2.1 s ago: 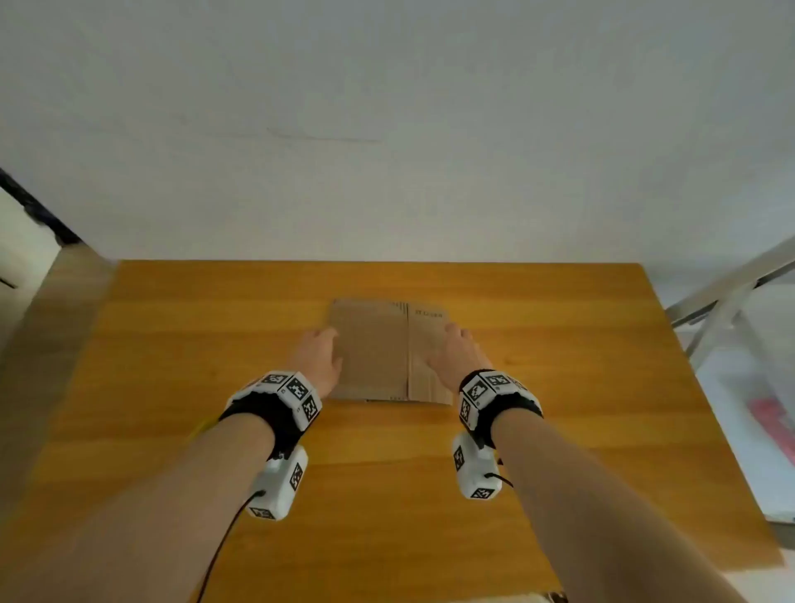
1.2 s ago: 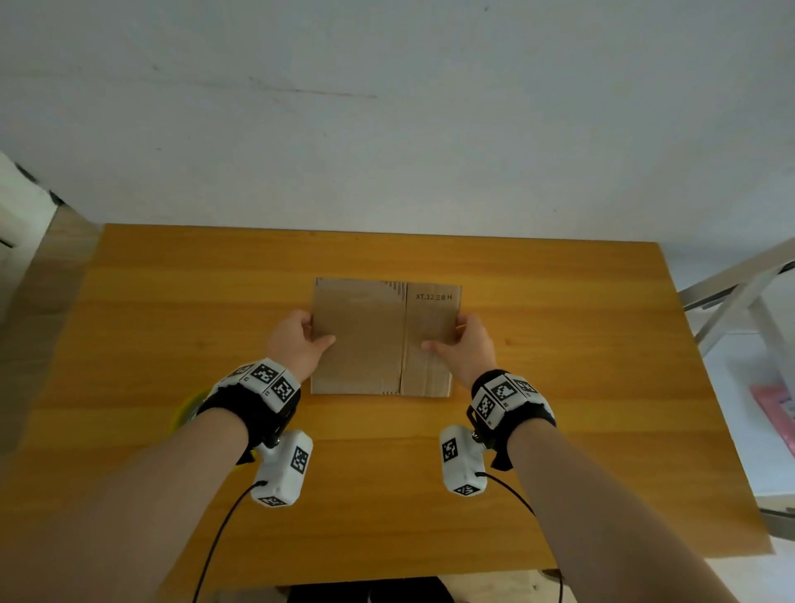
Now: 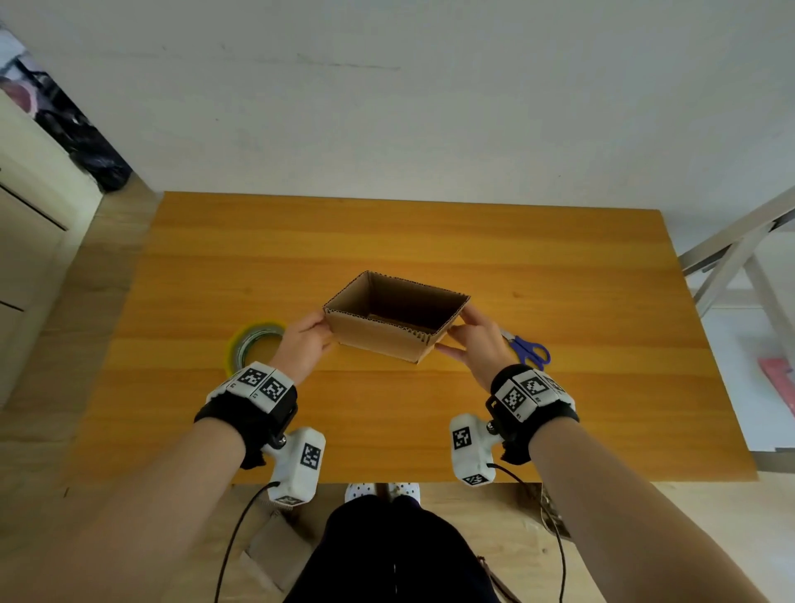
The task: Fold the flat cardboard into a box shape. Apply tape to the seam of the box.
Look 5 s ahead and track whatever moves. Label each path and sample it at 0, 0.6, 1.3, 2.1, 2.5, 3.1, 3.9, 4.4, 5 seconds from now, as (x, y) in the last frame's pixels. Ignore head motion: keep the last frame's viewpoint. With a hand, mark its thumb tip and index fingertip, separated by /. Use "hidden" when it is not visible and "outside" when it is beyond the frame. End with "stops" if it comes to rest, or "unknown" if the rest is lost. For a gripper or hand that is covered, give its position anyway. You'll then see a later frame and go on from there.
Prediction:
yellow tape roll: (258, 349) (258, 349) (258, 349) (258, 349) (258, 349) (258, 349) (258, 349) (267, 353) (320, 301)
left hand: (330, 328)/(348, 320) (343, 304)/(349, 294) (351, 299)/(347, 282) (361, 324)/(347, 288) (365, 321)/(356, 281) (361, 325)/(358, 282) (339, 350)/(327, 315) (286, 385)/(283, 359) (317, 332)/(332, 301)
right hand: (453, 335)/(440, 298) (447, 299)/(443, 277) (437, 298)/(435, 280) (437, 293)/(429, 282) (426, 348)/(433, 290) (422, 317)/(446, 276) (394, 338)/(392, 296) (396, 338)/(394, 301) (391, 338)/(391, 303)

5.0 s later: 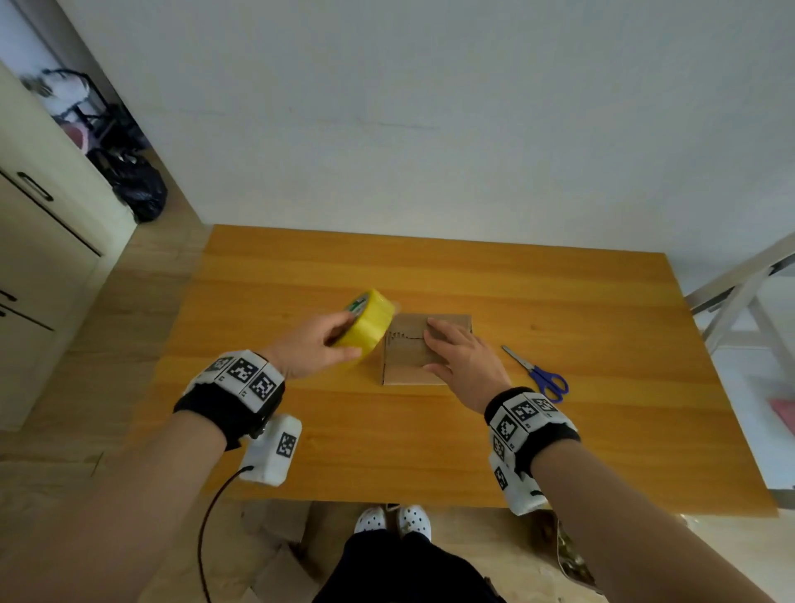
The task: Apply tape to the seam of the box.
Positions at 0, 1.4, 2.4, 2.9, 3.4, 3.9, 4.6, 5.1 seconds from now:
yellow tape roll: (365, 324) (432, 315) (439, 297) (436, 319) (438, 312) (431, 317) stops
left hand: (363, 352)/(376, 324) (444, 327)/(408, 324) (438, 302)/(391, 268) (407, 318)/(418, 311) (405, 309)/(405, 299) (404, 316)/(395, 306) (406, 321)/(402, 309) (405, 319)/(403, 308)
right hand: (426, 361)/(425, 329) (474, 323)/(476, 328) (469, 315)/(481, 331) (483, 317)/(481, 327) (490, 322)/(496, 330) (496, 335)/(499, 344) (474, 334)/(471, 355) (453, 370)/(471, 302)

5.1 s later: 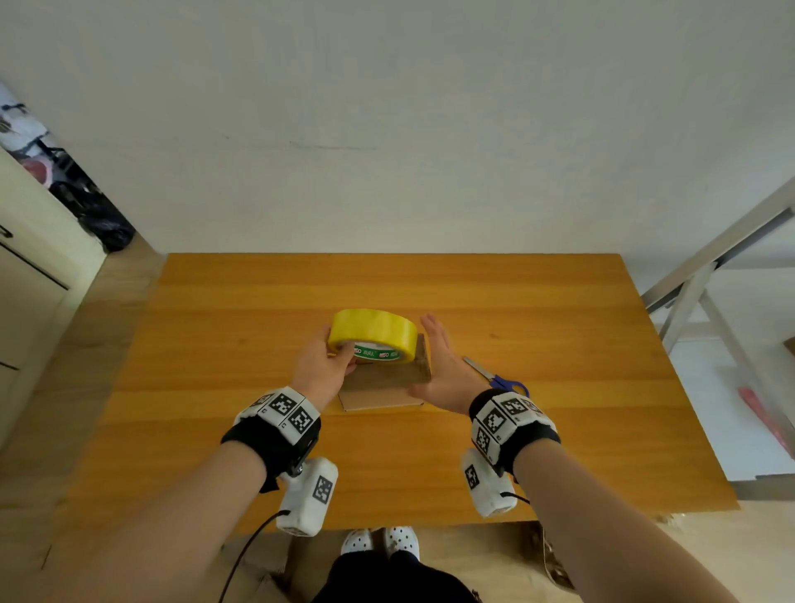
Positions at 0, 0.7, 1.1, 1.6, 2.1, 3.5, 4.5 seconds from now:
brown cardboard box: (384, 375) (379, 377) (375, 375) (372, 369) (375, 368) (398, 357) (407, 340)
yellow tape roll: (373, 336) (371, 337) (337, 337) (284, 344) (288, 353) (300, 380) (344, 392)
left hand: (352, 339)/(352, 328) (348, 336)/(337, 325) (314, 342)/(314, 321) (257, 354)/(261, 325) (263, 363)/(266, 336) (316, 370)/(299, 378) (356, 376)/(351, 378)
right hand: (403, 387)/(420, 316) (397, 396)/(409, 325) (391, 394)/(404, 326) (388, 392)/(401, 327) (389, 394)/(402, 329) (355, 399)/(346, 333) (454, 370)/(459, 331)

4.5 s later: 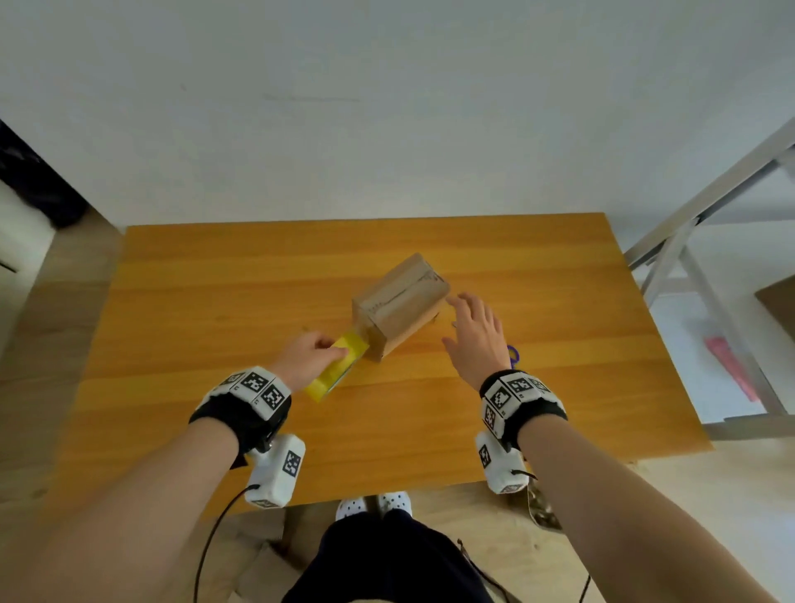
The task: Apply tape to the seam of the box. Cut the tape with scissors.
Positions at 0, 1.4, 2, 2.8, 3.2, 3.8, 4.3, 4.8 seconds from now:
yellow tape roll: (335, 366) (326, 370) (313, 385) (304, 384) (315, 354) (330, 347) (302, 355) (287, 362)
blue-handled scissors: (512, 354) (457, 352) (397, 379) (371, 374) (373, 369) (377, 365) (388, 365) (385, 364)
left hand: (347, 348)/(342, 351) (342, 351)/(350, 331) (335, 353)/(343, 336) (346, 353)/(344, 342) (347, 350)/(345, 339) (349, 343)/(349, 327) (322, 351)/(319, 341) (339, 359)/(338, 342)
right hand: (447, 337)/(451, 297) (462, 371)/(463, 369) (403, 389)/(405, 403) (370, 380)/(383, 397) (375, 381)/(388, 390) (377, 376)/(389, 387) (384, 375)/(399, 387) (381, 375)/(400, 386)

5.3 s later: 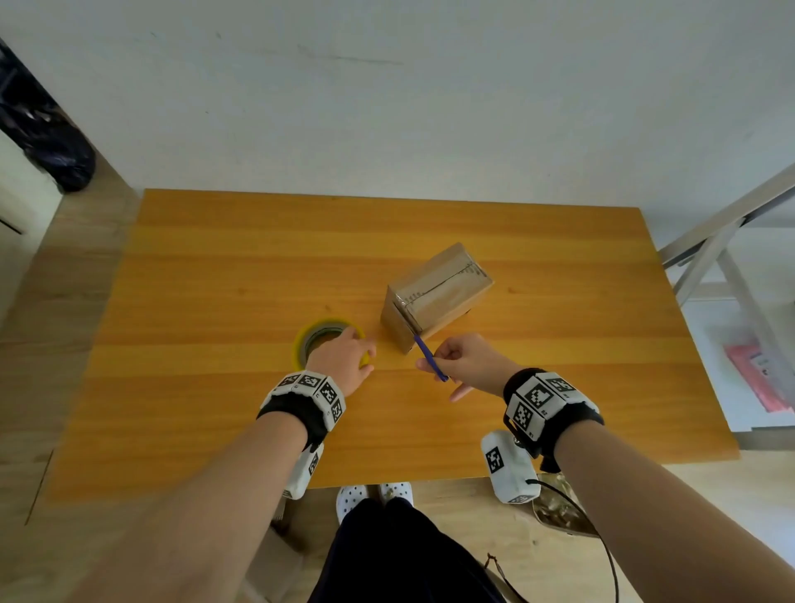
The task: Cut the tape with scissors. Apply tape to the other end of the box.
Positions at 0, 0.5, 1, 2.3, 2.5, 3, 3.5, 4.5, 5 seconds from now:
brown cardboard box: (436, 296) (436, 296) (436, 296) (448, 285) (452, 286) (458, 281) (446, 270) stops
yellow tape roll: (330, 348) (349, 344) (349, 344) (349, 344) (349, 344) (349, 344) (349, 344) (343, 340) (355, 285)
blue-handled scissors: (422, 346) (423, 345) (421, 381) (416, 363) (415, 367) (410, 375) stops
left hand: (375, 361)/(371, 352) (357, 316)/(417, 283) (360, 306)/(415, 283) (395, 304)/(414, 290) (413, 314)/(418, 295) (423, 320)/(427, 268) (417, 307)/(409, 269) (352, 371)/(345, 352) (364, 304)/(355, 293)
right hand: (414, 361)/(434, 370) (412, 362)/(436, 369) (405, 379)/(439, 399) (440, 361)/(442, 369) (436, 371)/(439, 371) (470, 314)/(480, 287) (429, 303)/(432, 272) (429, 307)/(415, 267) (392, 275)/(380, 253)

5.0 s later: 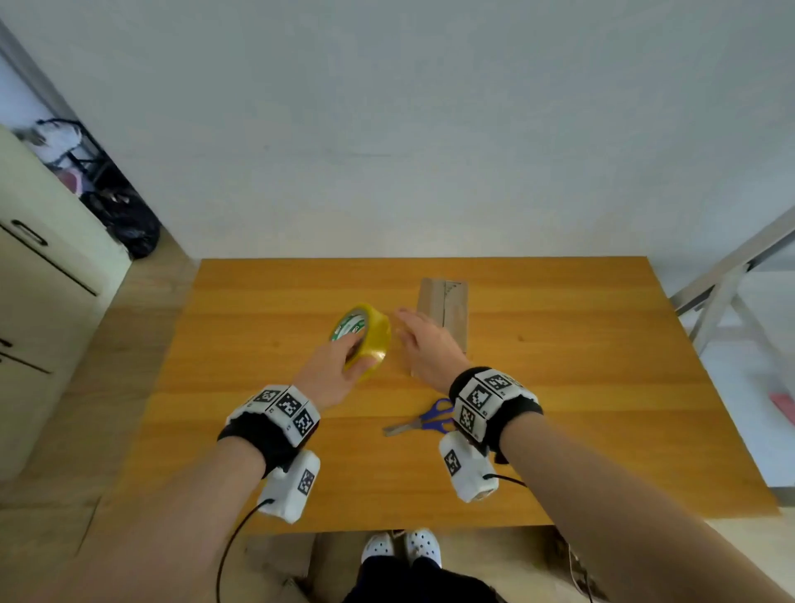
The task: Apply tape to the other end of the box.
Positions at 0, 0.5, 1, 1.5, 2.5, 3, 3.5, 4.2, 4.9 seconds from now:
yellow tape roll: (360, 341) (369, 339) (362, 376) (366, 358) (351, 362) (381, 362) (378, 357) (388, 362) (373, 343)
left hand: (378, 354)/(371, 344) (386, 355)/(385, 337) (359, 365)/(374, 340) (367, 340)/(370, 333) (347, 355)/(352, 342) (375, 353)/(383, 341) (386, 333)/(379, 336) (395, 340)/(378, 353) (399, 325)/(372, 341)
right hand: (402, 328)/(392, 309) (403, 323)/(385, 298) (393, 333)/(387, 332) (409, 324)/(411, 325) (431, 344)/(429, 332) (412, 335)/(409, 331) (422, 326)/(422, 328) (460, 342)/(468, 339) (469, 342)/(487, 339)

